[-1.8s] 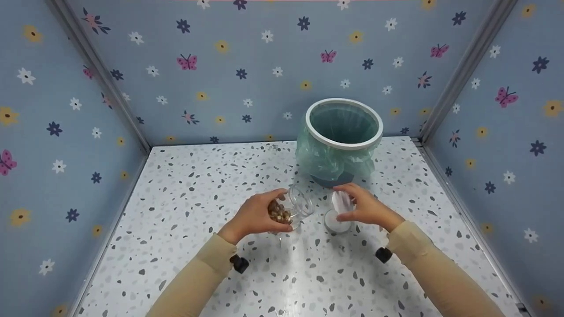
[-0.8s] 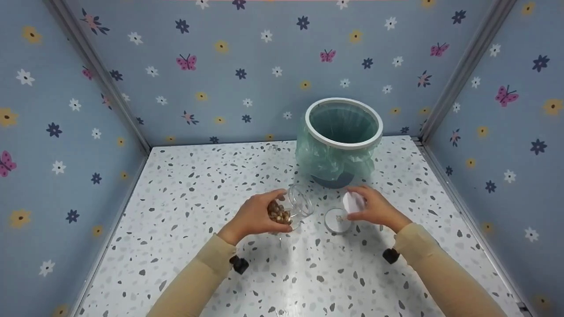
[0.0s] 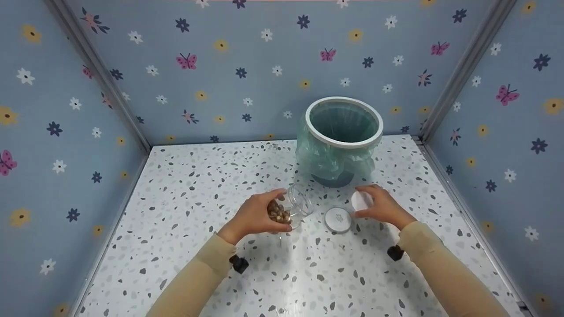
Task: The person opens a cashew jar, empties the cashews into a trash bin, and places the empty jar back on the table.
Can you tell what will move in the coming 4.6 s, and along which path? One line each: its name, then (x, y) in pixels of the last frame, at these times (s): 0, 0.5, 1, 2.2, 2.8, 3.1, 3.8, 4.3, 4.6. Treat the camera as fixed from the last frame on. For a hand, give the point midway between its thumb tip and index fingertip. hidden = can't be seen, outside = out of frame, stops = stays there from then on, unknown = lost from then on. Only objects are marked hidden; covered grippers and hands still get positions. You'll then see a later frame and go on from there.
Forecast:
white round jar lid: (361, 203) (365, 205) (369, 209) (368, 216) stops
right hand: (348, 197) (353, 198) (358, 203) (358, 210) (359, 212) (359, 213) (359, 213) (358, 212) (360, 207)

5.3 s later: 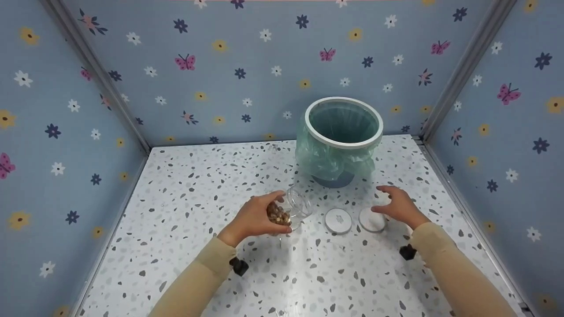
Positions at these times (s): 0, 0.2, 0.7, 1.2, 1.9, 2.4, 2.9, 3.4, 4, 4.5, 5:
right hand: (367, 193) (368, 190) (370, 182) (373, 174) (374, 163) (377, 151) (374, 140) (371, 131) (371, 119) stops

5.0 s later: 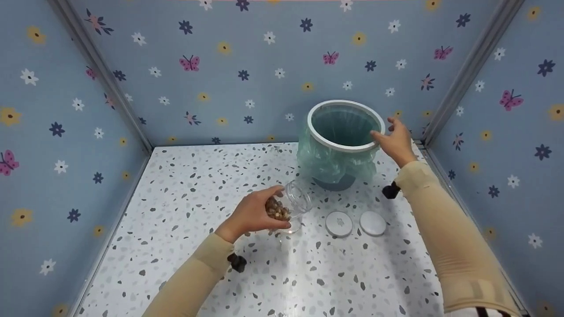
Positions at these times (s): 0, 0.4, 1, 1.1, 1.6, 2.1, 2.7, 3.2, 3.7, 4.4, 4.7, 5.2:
clear plastic jar: (288, 203) (289, 198) (292, 183) (292, 180) (293, 163) (295, 152) (297, 138) (300, 128) (304, 123) (309, 119) (312, 118) (316, 118)
cashews: (277, 209) (278, 205) (280, 189) (281, 186) (282, 169) (283, 158) (285, 145) (290, 136) (293, 131) (297, 127) (302, 126) (306, 126)
left hand: (282, 202) (283, 197) (286, 182) (286, 178) (287, 161) (288, 150) (290, 137) (292, 127) (295, 123) (299, 116) (302, 113) (306, 113)

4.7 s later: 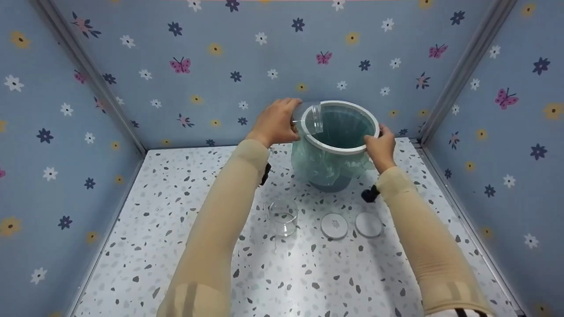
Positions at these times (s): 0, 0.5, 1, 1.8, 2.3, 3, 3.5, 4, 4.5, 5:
clear plastic jar: (305, 121) (308, 121) (311, 120) (314, 120) (315, 121) stops
cashews: (294, 129) (299, 129) (303, 129) (310, 128) (311, 128) (311, 127) (316, 132) stops
left hand: (295, 115) (299, 115) (301, 115) (302, 110) (302, 110) (305, 108) (304, 110) (303, 108) stops

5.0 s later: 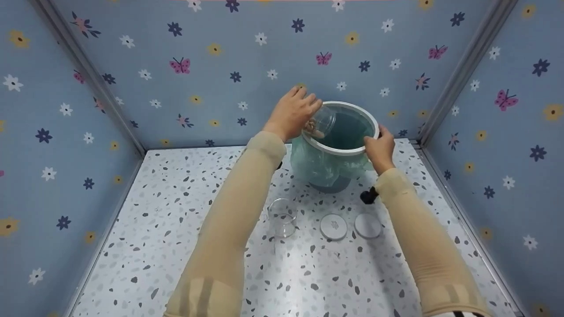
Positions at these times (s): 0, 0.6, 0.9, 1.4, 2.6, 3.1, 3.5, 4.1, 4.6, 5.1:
clear plastic jar: (318, 120) (318, 120) (319, 120) (314, 120) (298, 119) (288, 122) (279, 125) (270, 136) (265, 148) (260, 160)
left hand: (306, 106) (306, 108) (308, 106) (301, 110) (289, 116) (279, 119) (270, 123) (261, 135) (258, 145) (253, 159)

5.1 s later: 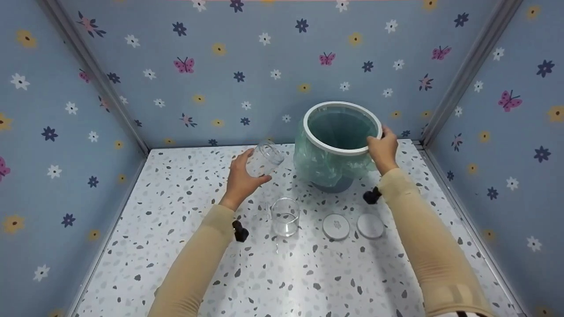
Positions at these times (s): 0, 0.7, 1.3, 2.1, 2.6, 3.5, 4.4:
clear plastic jar: (264, 159) (258, 171) (253, 181) (244, 191) (242, 194) (239, 199) (231, 205)
left hand: (256, 158) (249, 170) (243, 180) (236, 190) (234, 194) (233, 200) (226, 203)
right hand: (369, 128) (369, 127) (369, 128) (370, 128) (371, 127) (375, 131) (381, 146)

